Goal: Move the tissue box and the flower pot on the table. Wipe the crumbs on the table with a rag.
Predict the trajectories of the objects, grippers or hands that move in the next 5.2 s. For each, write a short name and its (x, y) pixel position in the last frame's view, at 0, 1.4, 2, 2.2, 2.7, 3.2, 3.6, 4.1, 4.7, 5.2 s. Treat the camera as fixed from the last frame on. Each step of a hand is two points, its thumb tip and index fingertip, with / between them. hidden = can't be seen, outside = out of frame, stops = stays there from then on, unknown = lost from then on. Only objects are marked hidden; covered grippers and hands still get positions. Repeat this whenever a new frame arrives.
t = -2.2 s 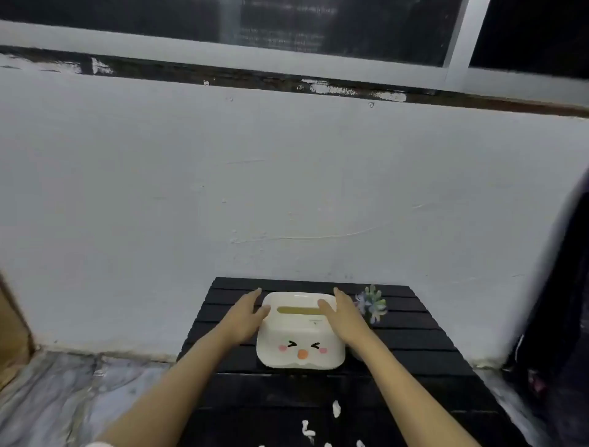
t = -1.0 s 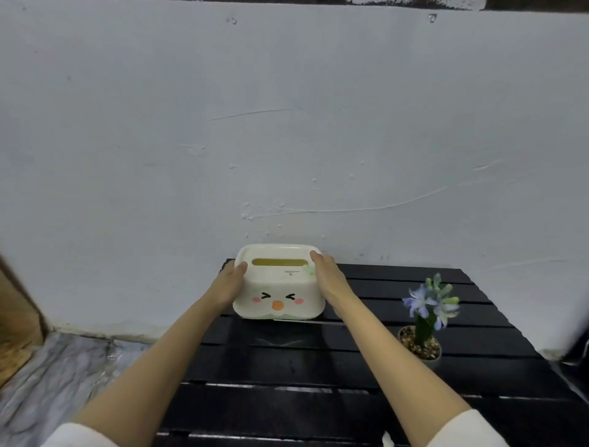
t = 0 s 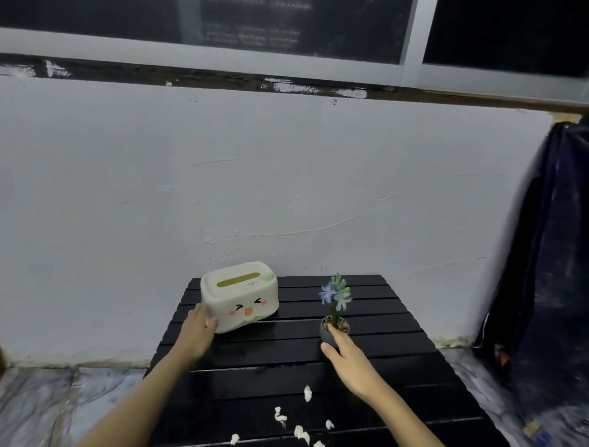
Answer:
small gray pot with blue flowers: (335, 315) (303, 279) (297, 284) stops
pink checkered rag: hidden hidden hidden outside outside outside (340, 446) (397, 368) (366, 367) (270, 388)
bunch of white paper crumbs: (294, 425) (294, 425) (294, 425) (294, 425) (294, 425) (294, 425) (294, 441) outside stops
left hand: (213, 318)/(214, 311) (190, 364)/(185, 337) (190, 363)/(189, 335) (184, 370)/(190, 341) outside/(129, 431) outside outside outside stops
right hand: (321, 340)/(328, 317) (290, 296)/(305, 285) (306, 304)/(326, 286) (339, 324)/(355, 302) outside/(492, 423) outside outside/(341, 439) (404, 370)/(410, 354) (357, 371)/(365, 356) (271, 381)/(262, 367)

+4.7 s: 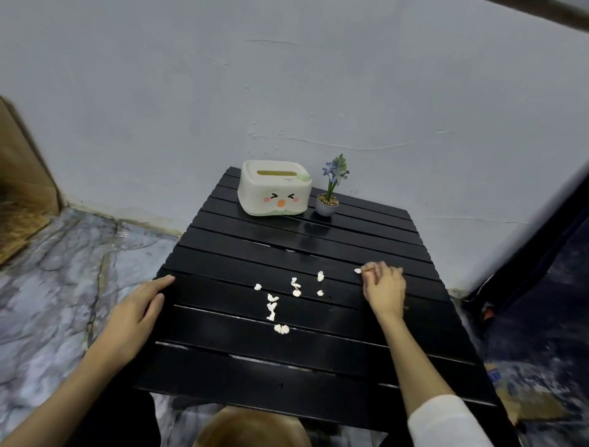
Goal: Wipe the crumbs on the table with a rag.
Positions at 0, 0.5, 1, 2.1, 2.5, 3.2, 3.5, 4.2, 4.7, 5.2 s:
pink checkered rag: (372, 277) (289, 266) (358, 248) (335, 264) (430, 326) (379, 321) (429, 346) (234, 250) (256, 301) (261, 354)
bunch of white paper crumbs: (290, 300) (290, 300) (290, 300) (290, 300) (290, 300) (290, 300) (290, 300) (290, 300) (269, 326) (275, 399)
right hand: (366, 273)/(376, 265) (296, 256)/(289, 244) (357, 243)/(369, 240) (330, 254)/(320, 252) (431, 333)/(435, 325) (408, 331)/(400, 318) (438, 352)/(439, 346) (227, 246)/(219, 244) (261, 303)/(244, 304) (267, 364)/(246, 360)

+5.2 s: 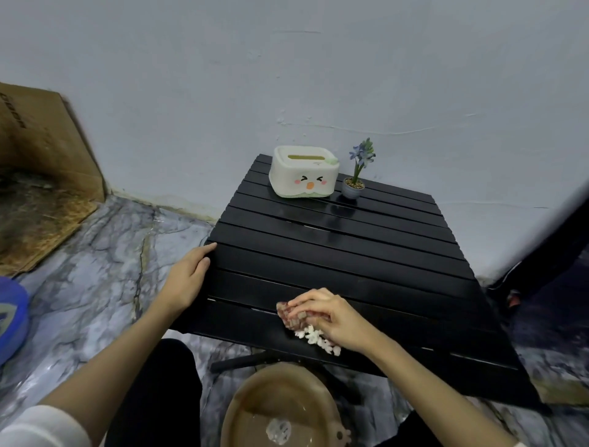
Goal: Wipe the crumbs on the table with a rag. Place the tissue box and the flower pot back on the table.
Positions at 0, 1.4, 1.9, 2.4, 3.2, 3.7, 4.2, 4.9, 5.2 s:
pink checkered rag: (296, 316) (323, 242) (222, 252) (269, 373) (274, 250) (250, 366) (422, 378) (482, 344) (490, 355)
left hand: (207, 256)/(216, 241) (202, 251)/(211, 236) (197, 249)/(207, 234) (202, 252)/(210, 236) (203, 255)/(211, 239) (203, 253)/(211, 238) (205, 253)/(212, 241) (214, 264)/(219, 245) (214, 267)/(218, 248)
right hand: (305, 320)/(286, 316) (314, 234)/(316, 229) (223, 249)/(214, 242) (274, 358)/(261, 352) (271, 255)/(268, 237) (262, 365)/(241, 357) (439, 362)/(423, 348) (488, 344)/(498, 326) (428, 278)/(436, 257)

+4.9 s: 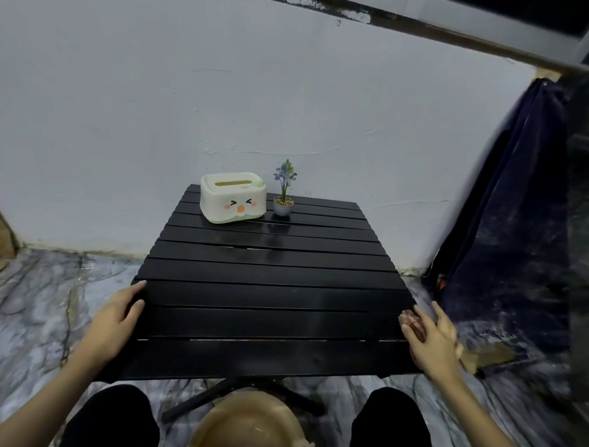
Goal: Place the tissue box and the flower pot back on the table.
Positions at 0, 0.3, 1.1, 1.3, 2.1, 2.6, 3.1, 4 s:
white tissue box with cartoon face: (233, 197) (233, 197) (233, 197) (236, 197) (265, 226) (268, 240) stops
pink checkered rag: (416, 327) (424, 336) (424, 336) (424, 336) (424, 336) (424, 336) (424, 336) hidden
left hand: (141, 302)/(145, 282) (141, 305)/(145, 285) (196, 196)/(195, 184) (209, 194)/(211, 184) (234, 211)/(243, 205) (240, 224)/(247, 214) (186, 278)/(185, 251) (192, 283)/(194, 277)
right hand: (406, 325)/(412, 307) (346, 277)/(352, 257) (269, 189)/(275, 186) (266, 186)/(263, 186) (307, 209)/(293, 213) (308, 233)/(296, 227) (311, 213)/(315, 205) (278, 208)/(288, 197)

